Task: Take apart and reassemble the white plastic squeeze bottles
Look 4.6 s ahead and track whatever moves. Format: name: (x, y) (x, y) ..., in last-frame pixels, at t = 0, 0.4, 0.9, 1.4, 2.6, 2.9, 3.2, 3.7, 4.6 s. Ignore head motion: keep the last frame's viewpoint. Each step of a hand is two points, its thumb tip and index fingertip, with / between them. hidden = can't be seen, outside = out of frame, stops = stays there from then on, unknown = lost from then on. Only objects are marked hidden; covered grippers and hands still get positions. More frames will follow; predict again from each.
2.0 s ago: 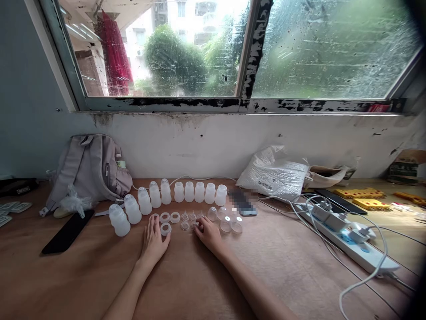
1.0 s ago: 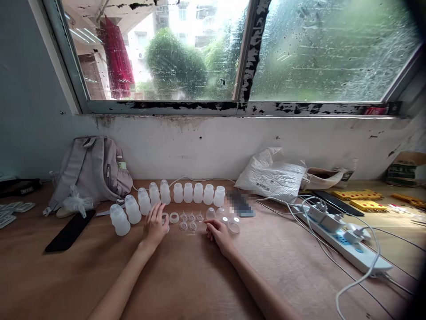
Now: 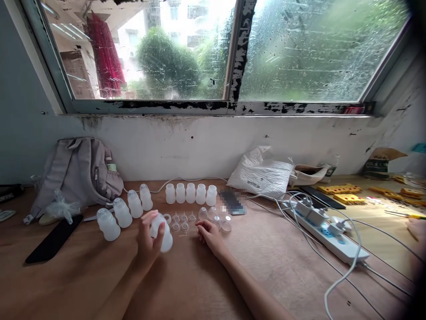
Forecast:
white plastic bottle: (162, 235) (175, 248) (184, 268) (180, 268) (176, 244) (178, 245) (186, 259) (175, 264) (179, 259)
clear dome cap: (168, 215) (175, 232) (195, 234) (196, 234) (204, 224) stops
white screw ring: (168, 221) (175, 239) (192, 243) (192, 242) (180, 232) (182, 232) (193, 243) (182, 237) (201, 225)
clear silicone nipple: hidden hidden hidden hidden (182, 226) (184, 225) (184, 226) (185, 228) (205, 221)
left hand: (161, 223)/(158, 213) (183, 249)/(174, 227) (191, 267)/(195, 258) (181, 262)/(196, 255) (184, 249)/(180, 236) (186, 251)/(182, 237) (192, 267)/(191, 247) (178, 260)/(188, 252) (185, 249)/(188, 248)
right hand: (198, 225)/(196, 226) (198, 225)/(196, 226) (192, 232)/(190, 229) (196, 229)/(192, 226) (204, 225)/(202, 217) (199, 229)/(198, 215) (182, 243)/(182, 237) (190, 238)/(189, 222) (208, 218)/(206, 219)

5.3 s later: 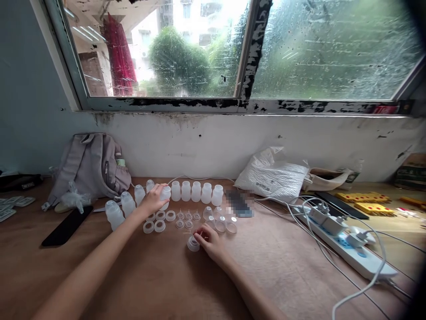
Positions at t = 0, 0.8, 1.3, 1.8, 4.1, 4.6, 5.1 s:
white screw ring: (193, 244) (193, 242) (193, 243) (191, 241) (169, 226) stops
clear silicone nipple: (194, 240) (194, 239) (194, 239) (193, 238) outside (196, 221) (196, 224)
left hand: (168, 200)/(168, 187) (168, 192)/(167, 182) (181, 224)/(186, 215) (191, 248)/(196, 234) (172, 229)/(170, 220) (171, 230)/(168, 217) (169, 228)/(166, 215)
right hand: (195, 234)/(196, 237) (191, 248)/(191, 237) (192, 242)/(197, 244) (190, 243)/(198, 242) outside/(190, 316) (196, 223)/(195, 221) (197, 223)/(197, 223)

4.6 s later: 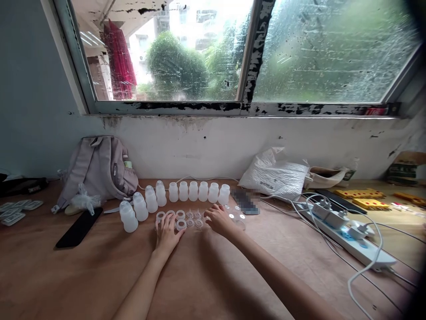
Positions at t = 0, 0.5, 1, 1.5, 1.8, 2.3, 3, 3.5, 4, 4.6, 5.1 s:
white plastic bottle: (161, 195) (161, 195) (161, 195) (163, 197) (168, 192) (194, 245) (194, 276) (203, 259) (210, 265) (190, 243) (199, 243)
clear dome cap: (160, 184) (160, 184) (160, 184) (167, 195) (173, 204) (184, 221) (205, 244) (218, 234) (249, 212) (248, 234) (248, 234)
white screw ring: (160, 188) (160, 188) (160, 188) (169, 200) (175, 209) (187, 227) (203, 251) (212, 242) (216, 257) (196, 224) (205, 229)
clear silicone nipple: hidden hidden hidden hidden hidden hidden hidden hidden (221, 250) (199, 216) (206, 225)
left hand: (182, 229)/(179, 217) (180, 228)/(177, 215) (180, 227)/(179, 216) (165, 185)/(160, 179) (167, 183)/(163, 180) (185, 218)/(183, 212) (212, 258)/(206, 238) (214, 258)/(213, 251) (202, 264)/(211, 269) (192, 231)/(200, 231) (204, 247)/(201, 230)
right hand: (207, 221)/(205, 219) (207, 222)/(207, 222) (207, 220)/(205, 219) (211, 236)/(207, 236) (216, 234)/(211, 233) (213, 235)/(209, 233) (207, 239)/(203, 240) (213, 229)/(221, 240) (251, 205)/(247, 213) (249, 233)/(250, 224) (196, 222)/(198, 223)

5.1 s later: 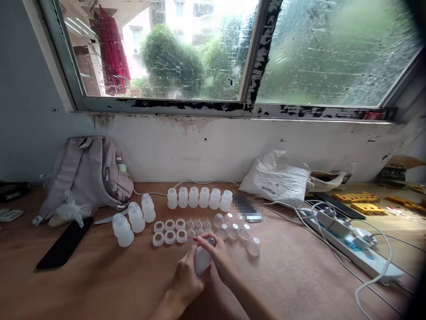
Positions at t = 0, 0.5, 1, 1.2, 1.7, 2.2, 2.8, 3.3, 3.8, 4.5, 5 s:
white plastic bottle: (202, 259) (198, 263) (197, 261) (201, 261) (205, 270) (197, 244) (162, 201) stops
white screw ring: (209, 244) (202, 239) (203, 238) (208, 239) (216, 235) (214, 236) (212, 250) (204, 255) (203, 254) (196, 262) (172, 261)
clear silicone nipple: (211, 240) (203, 229) (205, 228) (212, 228) (221, 231) (218, 233) (212, 243) (205, 251) (203, 250) (199, 257) (198, 248)
left hand: (209, 265)/(205, 244) (200, 254)/(207, 255) (202, 254)/(209, 254) (205, 257)/(209, 255) (206, 254)/(213, 257) (201, 246)/(189, 225) (166, 203)/(168, 193) (161, 200)/(166, 192) (166, 199)/(169, 186) (201, 268)/(201, 249) (175, 265)/(175, 251)
right hand: (200, 238)/(202, 237) (209, 239)/(207, 230) (211, 234)/(209, 233) (217, 228)/(213, 232) (223, 227)/(218, 226) (221, 228)/(215, 227) (209, 238)/(207, 239) (204, 248)/(200, 248) (200, 253)/(200, 246) (195, 254)/(202, 256) (199, 249)/(199, 246)

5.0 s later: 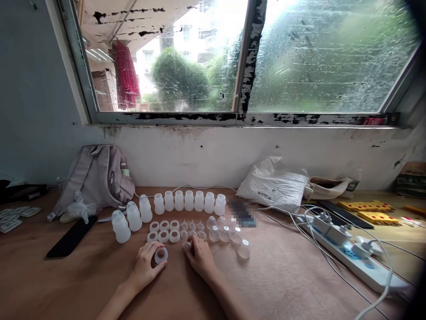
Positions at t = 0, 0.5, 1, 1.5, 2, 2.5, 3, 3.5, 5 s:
white plastic bottle: (146, 210) (146, 210) (146, 210) (145, 211) (183, 245) (196, 256) (208, 296) (200, 269) (202, 269)
clear dome cap: (144, 199) (144, 199) (144, 199) (143, 198) (167, 213) (200, 232) (236, 221) (230, 246) (229, 246)
white screw ring: (161, 255) (149, 249) stops
white screw ring: (144, 204) (144, 204) (144, 204) (144, 203) (173, 231) (199, 239) (220, 274) (202, 246) (207, 250)
clear silicone nipple: hidden hidden hidden hidden hidden hidden (224, 266) (203, 237) (209, 246)
left hand: (165, 261)/(166, 248) (151, 252)/(150, 239) (152, 236)/(154, 224) (150, 197)/(145, 195) (179, 228)/(179, 220) (209, 260)/(204, 244) (213, 306)/(225, 289) (205, 266)/(210, 257) (213, 275)/(210, 257)
right hand: (189, 248)/(189, 245) (190, 248)/(186, 241) (191, 245)/(188, 240) (194, 244)/(191, 239) (197, 248)/(195, 244) (211, 237)/(206, 232) (233, 221)/(234, 214) (232, 248)/(229, 237) (199, 246)/(198, 241)

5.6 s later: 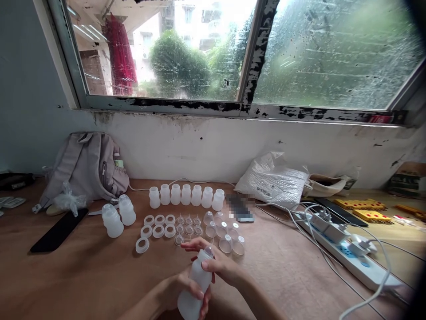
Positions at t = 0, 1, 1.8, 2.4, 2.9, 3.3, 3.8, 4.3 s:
white plastic bottle: (194, 290) (193, 274) (192, 276) (145, 196) (145, 202) stops
white screw ring: (206, 259) (202, 248) (209, 238) (196, 260) (195, 261) (195, 261) (194, 262) (177, 255)
clear silicone nipple: (210, 251) (205, 240) (214, 234) (197, 254) (197, 257) (197, 257) (195, 259) (180, 252)
left hand: (200, 297)/(212, 283) (203, 268)/(205, 259) (200, 265)/(205, 263) (151, 197)/(147, 188) (150, 196)/(146, 190) (149, 201)/(146, 191) (187, 262)/(192, 244) (184, 259)/(182, 247)
right hand: (204, 266)/(193, 252) (208, 237)/(206, 244) (217, 232)/(214, 230) (199, 249)/(198, 251) (196, 263)/(193, 255) (196, 263)/(194, 256) (194, 260)/(196, 264) (184, 250)/(183, 256)

